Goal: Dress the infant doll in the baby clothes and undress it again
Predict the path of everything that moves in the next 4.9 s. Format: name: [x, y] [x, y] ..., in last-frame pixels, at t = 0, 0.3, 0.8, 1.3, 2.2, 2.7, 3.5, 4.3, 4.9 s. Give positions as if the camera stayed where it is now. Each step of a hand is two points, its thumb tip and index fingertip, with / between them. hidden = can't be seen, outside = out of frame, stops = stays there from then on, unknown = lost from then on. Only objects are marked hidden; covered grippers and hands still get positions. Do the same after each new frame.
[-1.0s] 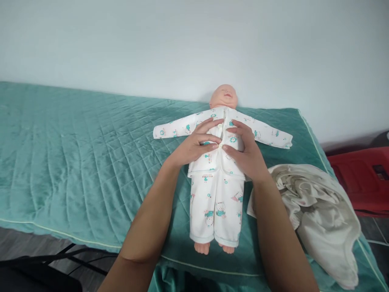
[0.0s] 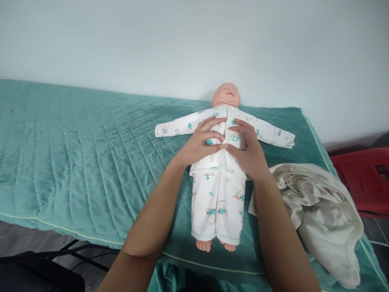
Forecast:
white printed baby shirt: [224, 136] [224, 136] [224, 136] [219, 137] [220, 138] [200, 138] [191, 140] [193, 138] [191, 148]
left hand: [224, 146]/[223, 145] [222, 145]/[223, 146] [227, 147]/[226, 145] [213, 128]/[212, 131] [229, 147]/[223, 145] [200, 120]/[197, 122] [181, 131]/[181, 131] [195, 137]/[201, 128] [194, 128]/[197, 114]

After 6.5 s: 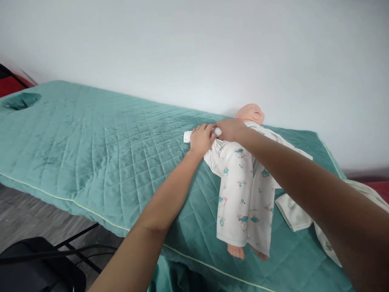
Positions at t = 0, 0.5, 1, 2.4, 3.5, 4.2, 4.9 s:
baby doll: [247, 161] [254, 161] [255, 162] [261, 160] [240, 156] [241, 152] [241, 156]
white printed baby shirt: [214, 156] [221, 158] [223, 157] [308, 164] [306, 167] [298, 162] [301, 163]
left hand: [212, 132]/[214, 128] [206, 135]/[212, 130] [206, 137]/[209, 127] [263, 134]/[266, 132] [271, 145]/[270, 142] [257, 128]/[261, 124] [258, 135]/[262, 131]
right hand: [218, 136]/[218, 130] [233, 131]/[227, 126] [232, 130]/[227, 125] [282, 143]/[279, 138] [282, 142]/[281, 143] [287, 142]/[286, 142] [293, 140]/[295, 138]

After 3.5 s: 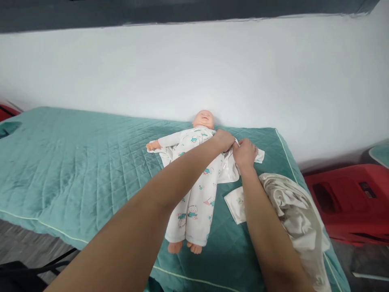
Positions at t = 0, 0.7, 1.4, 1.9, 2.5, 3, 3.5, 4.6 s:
baby doll: [198, 161] [189, 157] [188, 161] [188, 163] [182, 161] [176, 159] stops
white printed baby pants: [194, 195] [194, 195] [194, 195] [194, 195] [194, 195] [182, 186] [182, 192] [181, 197]
left hand: [229, 146]/[231, 144] [210, 133]/[217, 129] [213, 139]/[219, 135] [221, 145]/[225, 138] [187, 139]/[189, 131] [189, 146]/[190, 136] [187, 147]/[190, 146] [182, 149]/[186, 150]
right hand: [236, 143]/[238, 144] [243, 142]/[244, 142] [246, 140]/[247, 138] [238, 140]/[235, 138] [216, 143]/[216, 137] [202, 148]/[203, 137] [192, 160]/[197, 141] [192, 160]/[195, 159]

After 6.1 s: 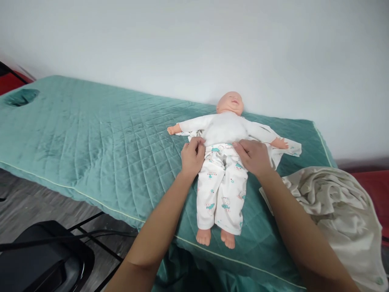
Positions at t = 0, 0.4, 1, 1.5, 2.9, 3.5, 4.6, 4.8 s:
white printed baby pants: [222, 187] [221, 187] [222, 185] [225, 176] [224, 179] [223, 183] [221, 187] [221, 188]
left hand: [200, 145]/[204, 143] [200, 145]/[205, 141] [202, 142]/[205, 140] [215, 148]/[209, 134] [214, 167]/[209, 167] [214, 167]/[210, 165] [209, 177]/[206, 179] [207, 177]/[206, 176]
right hand: [234, 144]/[245, 155] [237, 153]/[244, 165] [241, 158]/[252, 169] [239, 165]/[244, 156] [238, 160]/[246, 162] [234, 175]/[244, 185] [233, 186]/[238, 191] [231, 190]/[239, 199]

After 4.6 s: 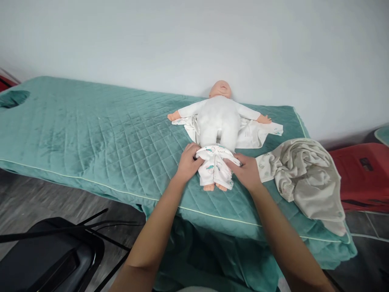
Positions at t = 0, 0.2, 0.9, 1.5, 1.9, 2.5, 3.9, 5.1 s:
white printed baby pants: [216, 165] [216, 165] [219, 168] [215, 170] [213, 178] [212, 213] [204, 133] [177, 164]
left hand: [204, 156]/[202, 157] [203, 156]/[202, 155] [219, 196]/[209, 160] [212, 191]/[207, 161] [205, 195]/[206, 168] [182, 227]/[197, 205] [135, 38]/[82, 51] [199, 144]/[198, 137]
right hand: [225, 159]/[229, 165] [224, 163]/[231, 171] [228, 157]/[230, 159] [215, 191]/[221, 173] [217, 194]/[222, 184] [238, 225]/[236, 213] unknown

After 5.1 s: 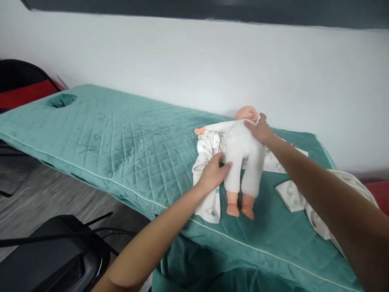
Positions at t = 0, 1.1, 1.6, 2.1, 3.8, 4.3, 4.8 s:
baby doll: [244, 146] [177, 124] [169, 122] stops
white printed baby shirt: [274, 161] [274, 161] [274, 161] hidden [235, 213] [115, 257] outside
white printed baby pants: [208, 174] [208, 174] [208, 174] [205, 181] [211, 206] [79, 260] outside
left hand: [231, 162]/[227, 155] [161, 125]/[168, 129] [154, 124]/[156, 129] [210, 162]/[204, 152] [212, 235]/[198, 188] unknown
right hand: [243, 126]/[257, 115] [183, 103]/[198, 100] [188, 107]/[196, 112] unknown

